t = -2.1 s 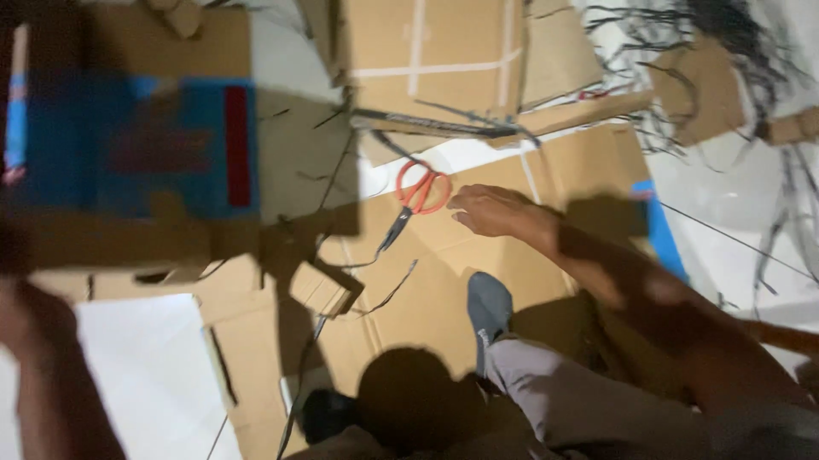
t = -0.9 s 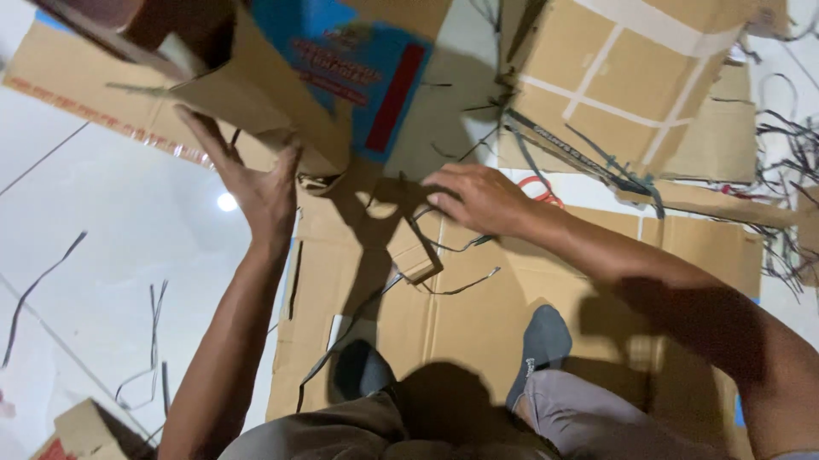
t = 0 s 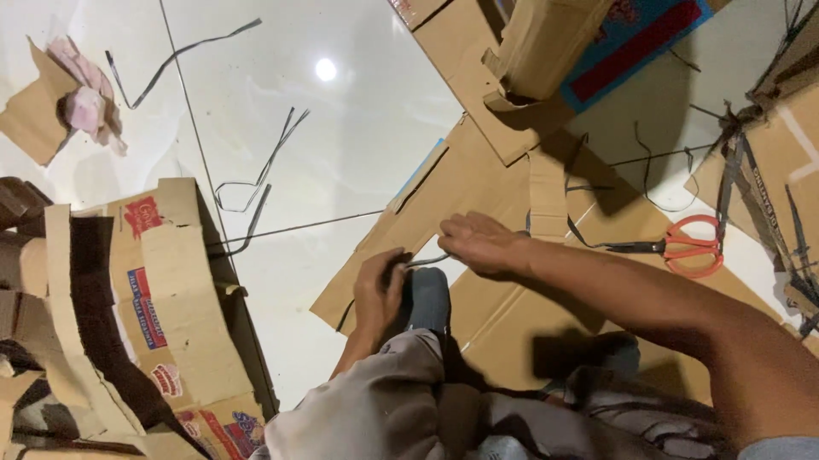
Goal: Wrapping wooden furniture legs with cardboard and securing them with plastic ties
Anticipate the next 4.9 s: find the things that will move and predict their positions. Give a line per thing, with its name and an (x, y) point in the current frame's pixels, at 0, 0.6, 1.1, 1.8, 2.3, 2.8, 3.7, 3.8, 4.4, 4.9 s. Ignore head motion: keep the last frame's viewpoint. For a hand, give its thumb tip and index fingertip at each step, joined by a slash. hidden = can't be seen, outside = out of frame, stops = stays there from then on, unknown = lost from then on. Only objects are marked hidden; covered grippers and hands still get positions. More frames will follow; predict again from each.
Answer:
black plastic tie: (426, 261) (436, 176) (462, 191) hidden hidden hidden (523, 46) (538, 67) (543, 67) (579, 8)
folded brown cardboard sleeve: (544, 51) (544, 51) (544, 51) outside outside outside outside outside outside outside
left hand: (406, 264)/(407, 250) (417, 182)/(421, 189) (467, 197)/(475, 198) (624, 36)/outside outside outside outside outside outside outside
right hand: (451, 257)/(453, 250) (538, 169)/(539, 165) (592, 166)/(579, 182) (581, 65)/(608, 45) (573, 32)/(578, 20) (607, 31)/outside outside outside outside outside

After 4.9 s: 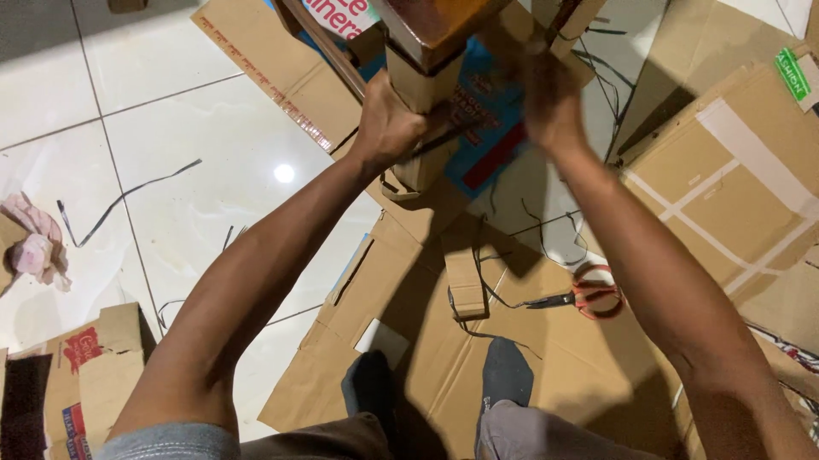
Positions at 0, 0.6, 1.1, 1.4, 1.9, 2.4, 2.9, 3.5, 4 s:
black plastic tie: (445, 132) (449, 106) (456, 102) (462, 117) (501, 129) (337, 53) (333, 73) (376, 104) (417, 128)
folded brown cardboard sleeve: (422, 109) (420, 114) (418, 115) (416, 118) (417, 118) (416, 120) (413, 124) (416, 123) (420, 113)
left hand: (446, 105)/(431, 69) (458, 111)/(418, 42) (452, 112)/(418, 52) (454, 111)/(430, 77) (455, 114)/(430, 55) (444, 123)/(424, 52) (358, 78)/(371, 61) (371, 110)/(379, 120) (418, 144)/(429, 146)
right hand: (518, 70)/(516, 91) (475, 67)/(470, 68) (467, 69)/(451, 67) (477, 23)/(475, 36) (470, 94)/(483, 93) (410, 110)/(415, 71) (404, 107)/(404, 65) (404, 107)/(440, 95) (443, 160)/(473, 189)

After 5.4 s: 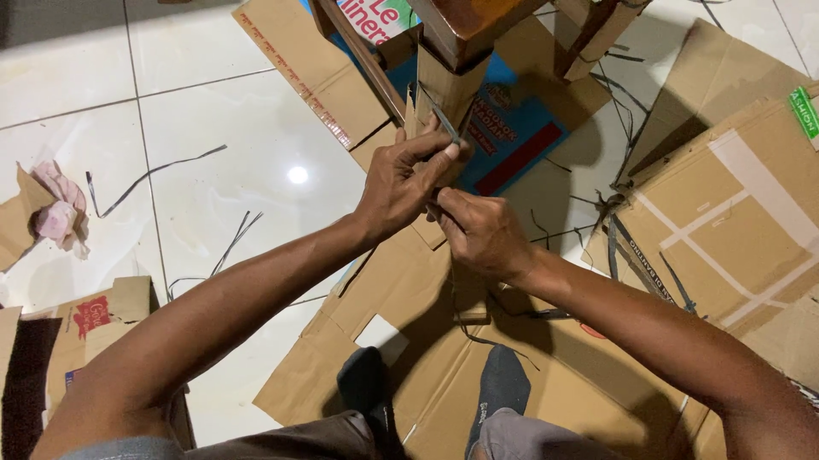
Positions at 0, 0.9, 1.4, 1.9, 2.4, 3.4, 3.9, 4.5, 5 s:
black plastic tie: (444, 124) (436, 119) (442, 128) (433, 110) (438, 109) (442, 104) (440, 105) (441, 105) (442, 115)
left hand: (456, 145)/(466, 146) (453, 162)/(454, 145) (438, 136)/(438, 126) (446, 127)/(447, 125) (447, 125)/(449, 126) (419, 92)/(428, 105) (442, 101)/(417, 94) (429, 117)/(420, 100) (446, 142)/(430, 98)
right hand: (437, 207)/(431, 209) (424, 116)/(435, 115) (471, 156)/(494, 188) (459, 161)/(515, 194) (471, 135)/(508, 171) (456, 133)/(493, 157) (453, 130)/(485, 157) (453, 122)/(464, 115) (474, 163)/(455, 131)

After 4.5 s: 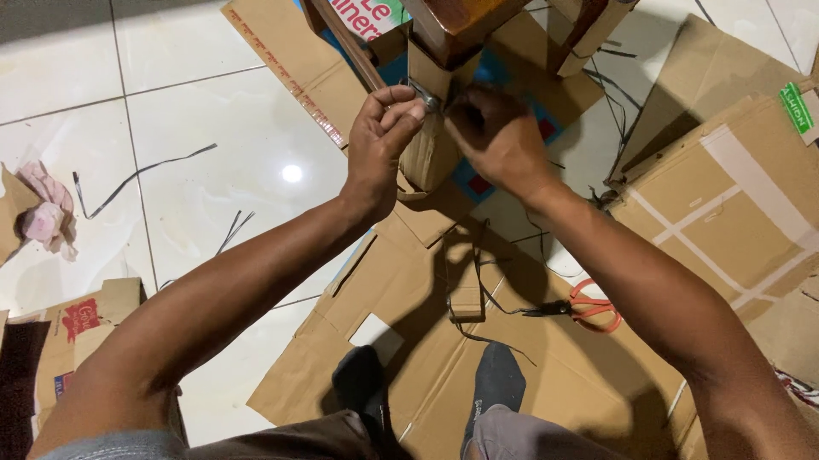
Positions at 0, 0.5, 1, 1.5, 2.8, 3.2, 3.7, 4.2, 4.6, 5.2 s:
black plastic tie: (433, 102) (434, 112) (435, 113) (432, 119) (450, 95) (447, 88) (439, 97) (444, 100) (447, 102) (453, 106)
left hand: (420, 114)/(411, 97) (438, 139)/(421, 95) (437, 138)/(426, 109) (439, 140)/(424, 114) (461, 126)/(436, 142) (451, 99)/(430, 127) (455, 139)/(453, 143) (453, 131)/(453, 140) (454, 133)/(441, 142) (433, 77)/(432, 108)
right hand: (445, 119)/(456, 112) (467, 160)/(448, 128) (444, 153)/(456, 139) (448, 140)/(483, 178) (532, 69)/(528, 102) (499, 114)/(486, 57) (450, 111)/(474, 131) (442, 92)/(447, 92) (462, 115)/(477, 139) (505, 127)/(493, 101)

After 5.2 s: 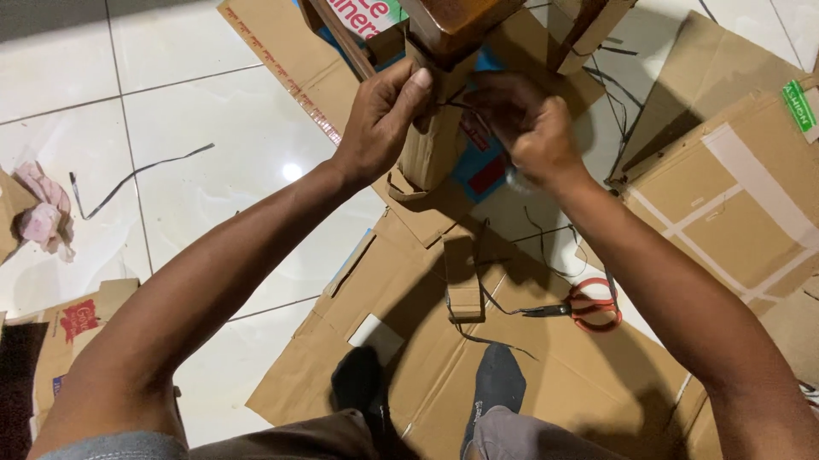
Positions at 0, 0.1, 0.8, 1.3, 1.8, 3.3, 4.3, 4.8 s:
black plastic tie: (448, 103) (447, 103) (433, 107) (442, 111) (435, 108) (429, 108) (432, 102) (440, 103)
left hand: (426, 75)/(426, 107) (425, 75)/(427, 108) (417, 121)/(394, 104) (435, 111)/(435, 103) (435, 118)/(433, 113) (427, 122)/(426, 115) (406, 115)/(397, 111) (426, 115)/(432, 114)
right hand: (502, 125)/(489, 98) (471, 116)/(466, 99) (462, 124)/(454, 116) (462, 149)/(495, 159) (474, 134)/(481, 134) (424, 118)/(433, 125) (518, 132)/(531, 145) (459, 129)/(455, 119)

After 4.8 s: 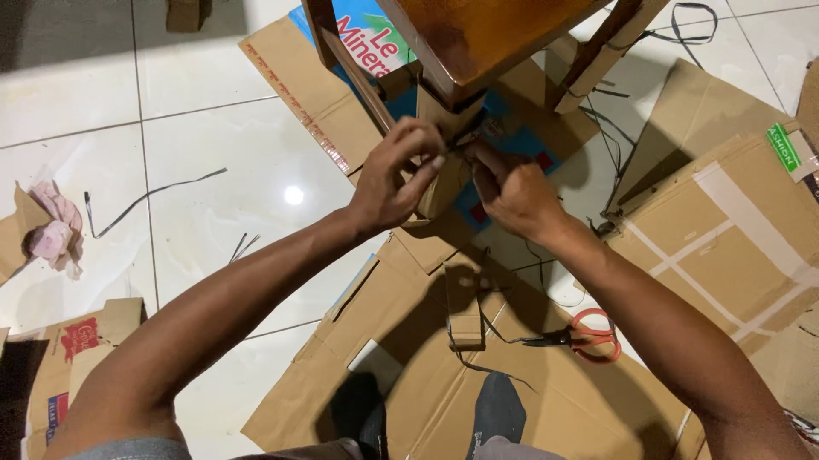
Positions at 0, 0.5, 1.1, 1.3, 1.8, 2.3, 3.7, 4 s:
thin black plastic tie: (484, 316) (484, 316) (484, 316) (484, 316) (484, 316) (484, 316) (571, 288) (583, 299)
left hand: (442, 155)/(447, 154) (442, 167)/(434, 163) (439, 164)/(435, 165) (431, 170)/(430, 172) (446, 192)/(453, 188) (473, 273)/(478, 270) (575, 296)/(563, 293) (599, 310)/(584, 312)
right hand: (470, 167)/(466, 157) (462, 164)/(460, 166) (485, 177)/(500, 192) (505, 188)/(518, 197) (463, 224)/(465, 250) (505, 267)/(517, 274) (597, 310)/(591, 296) (577, 322)/(580, 312)

